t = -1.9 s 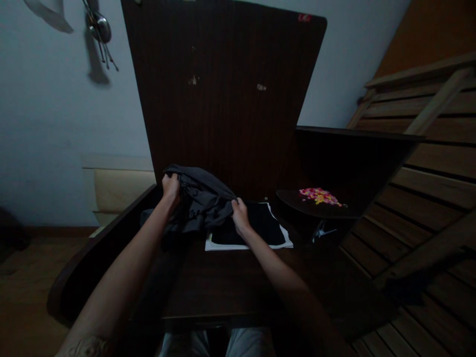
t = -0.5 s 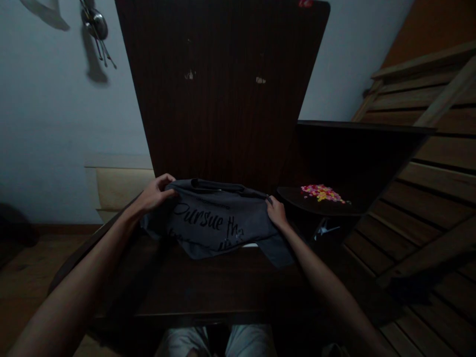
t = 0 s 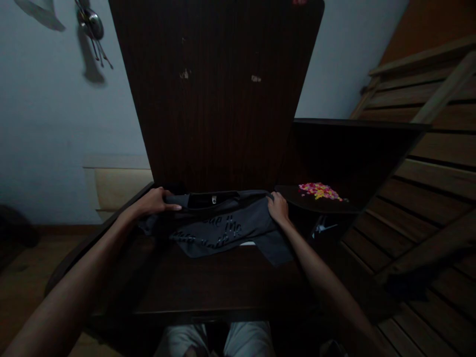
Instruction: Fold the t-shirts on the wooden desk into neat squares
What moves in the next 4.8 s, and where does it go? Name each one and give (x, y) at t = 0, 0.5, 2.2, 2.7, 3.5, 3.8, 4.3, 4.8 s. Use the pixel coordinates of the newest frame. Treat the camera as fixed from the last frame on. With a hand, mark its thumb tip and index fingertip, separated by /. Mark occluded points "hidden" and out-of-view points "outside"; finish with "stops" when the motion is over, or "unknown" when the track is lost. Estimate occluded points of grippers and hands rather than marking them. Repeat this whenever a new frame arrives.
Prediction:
dark gray t-shirt with black lettering: (214, 226) (213, 232) (204, 267) (205, 266) (205, 267) (205, 265) (208, 248) (207, 254)
left hand: (181, 207)/(174, 205) (176, 231)/(186, 213) (180, 219)/(176, 227) (175, 218)/(172, 217) (177, 220)/(172, 222) (174, 203)/(169, 203) (183, 196)/(180, 196) (199, 196)/(195, 198)
right hand: (268, 197)/(266, 198) (236, 213)/(232, 216) (259, 206)/(257, 212) (269, 202)/(269, 205) (263, 213)/(261, 214) (264, 206)/(262, 206) (257, 200)/(256, 199) (240, 199)/(242, 200)

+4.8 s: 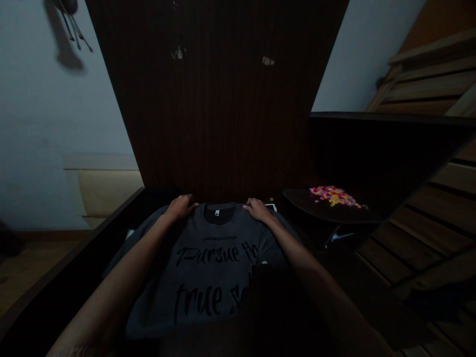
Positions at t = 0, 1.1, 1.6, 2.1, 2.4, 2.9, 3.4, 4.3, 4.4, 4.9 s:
dark gray t-shirt with black lettering: (208, 272) (208, 264) (204, 263) (209, 258) (209, 263) (211, 272) (212, 265) (213, 272) (213, 277) (218, 278)
left hand: (197, 204)/(193, 205) (160, 250)/(153, 264) (158, 264)/(148, 277) (139, 242)/(142, 240) (155, 252)/(147, 243) (164, 255)/(150, 239) (149, 239)/(133, 220) (146, 236)/(144, 220) (157, 249)/(156, 226) (143, 273)/(154, 243)
right hand: (245, 206)/(246, 206) (258, 255)/(270, 272) (252, 254)/(258, 256) (290, 217)/(293, 219) (264, 245)/(262, 239) (279, 279)/(271, 253) (276, 233)/(274, 227) (291, 233)/(287, 228) (287, 249)/(280, 238) (296, 251)/(291, 245)

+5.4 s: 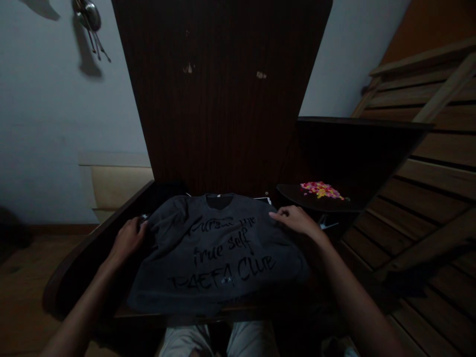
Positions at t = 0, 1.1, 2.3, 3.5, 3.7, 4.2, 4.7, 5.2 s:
right hand: (270, 214)/(277, 223) (195, 219)/(194, 210) (179, 199)/(170, 207) (174, 190)/(173, 191) (173, 193)/(170, 190) (184, 207)/(189, 202) (240, 217)/(238, 213) (244, 207)/(243, 205)

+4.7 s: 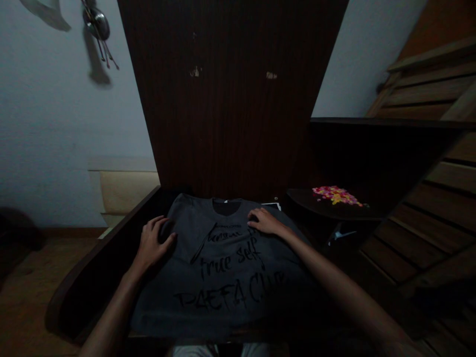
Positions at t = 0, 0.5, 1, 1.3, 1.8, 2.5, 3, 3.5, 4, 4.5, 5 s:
dark gray t-shirt with black lettering: (225, 270) (229, 269) (226, 270) (227, 270) (231, 268) (230, 269) (231, 261) (232, 275) (233, 276) (231, 276) (229, 276)
left hand: (173, 234)/(170, 221) (220, 215)/(218, 209) (226, 221)/(221, 212) (227, 220)/(223, 211) (197, 244)/(192, 248) (157, 265)/(161, 256) (151, 254)/(145, 233) (170, 256)/(172, 243) (242, 275)/(235, 278) (266, 272)/(268, 236) (272, 277)/(274, 243)
right hand: (248, 225)/(247, 220) (253, 213)/(252, 211) (245, 206)/(245, 202) (253, 213)/(250, 208) (299, 260)/(314, 277) (299, 262)/(303, 270) (311, 251)/(315, 254) (314, 261)/(322, 273) (299, 258)/(300, 245) (294, 236)/(306, 236) (295, 243)/(297, 231)

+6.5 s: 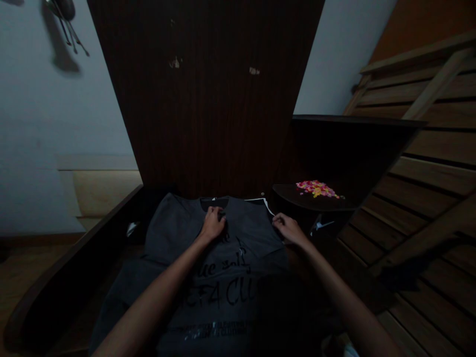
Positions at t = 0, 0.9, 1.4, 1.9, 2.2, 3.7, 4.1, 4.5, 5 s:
left hand: (222, 217)/(224, 211) (160, 196)/(159, 198) (166, 195)/(160, 198) (165, 204)/(158, 208) (163, 200)/(156, 208) (159, 248)/(154, 223) (143, 248)/(138, 240) (144, 243)/(141, 243) (148, 239)/(143, 239)
right hand: (275, 222)/(273, 223) (260, 199)/(262, 199) (258, 203)/(259, 202) (258, 213)/(261, 212) (262, 219)/(267, 215) (276, 242)/(266, 237) (283, 243)/(269, 237) (280, 243)/(268, 239) (280, 239)/(278, 234)

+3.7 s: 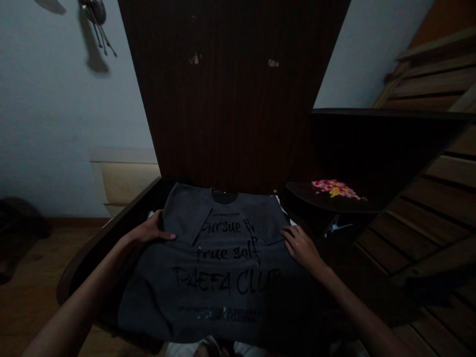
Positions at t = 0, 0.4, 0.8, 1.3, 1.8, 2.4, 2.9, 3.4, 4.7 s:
left hand: (175, 235)/(170, 213) (160, 234)/(156, 227) (161, 229)/(158, 229) (165, 226)/(160, 226) (190, 214)/(194, 209) (193, 198)/(192, 198) (181, 192)/(182, 192) (203, 216)/(204, 206) (178, 185)/(176, 189)
right hand: (287, 239)/(277, 234) (294, 241)/(280, 234) (291, 241)/(278, 236) (291, 236)/(289, 232) (268, 240)/(259, 234) (266, 246)/(257, 241) (282, 246)/(267, 237) (257, 247)/(251, 230) (267, 195)/(270, 196)

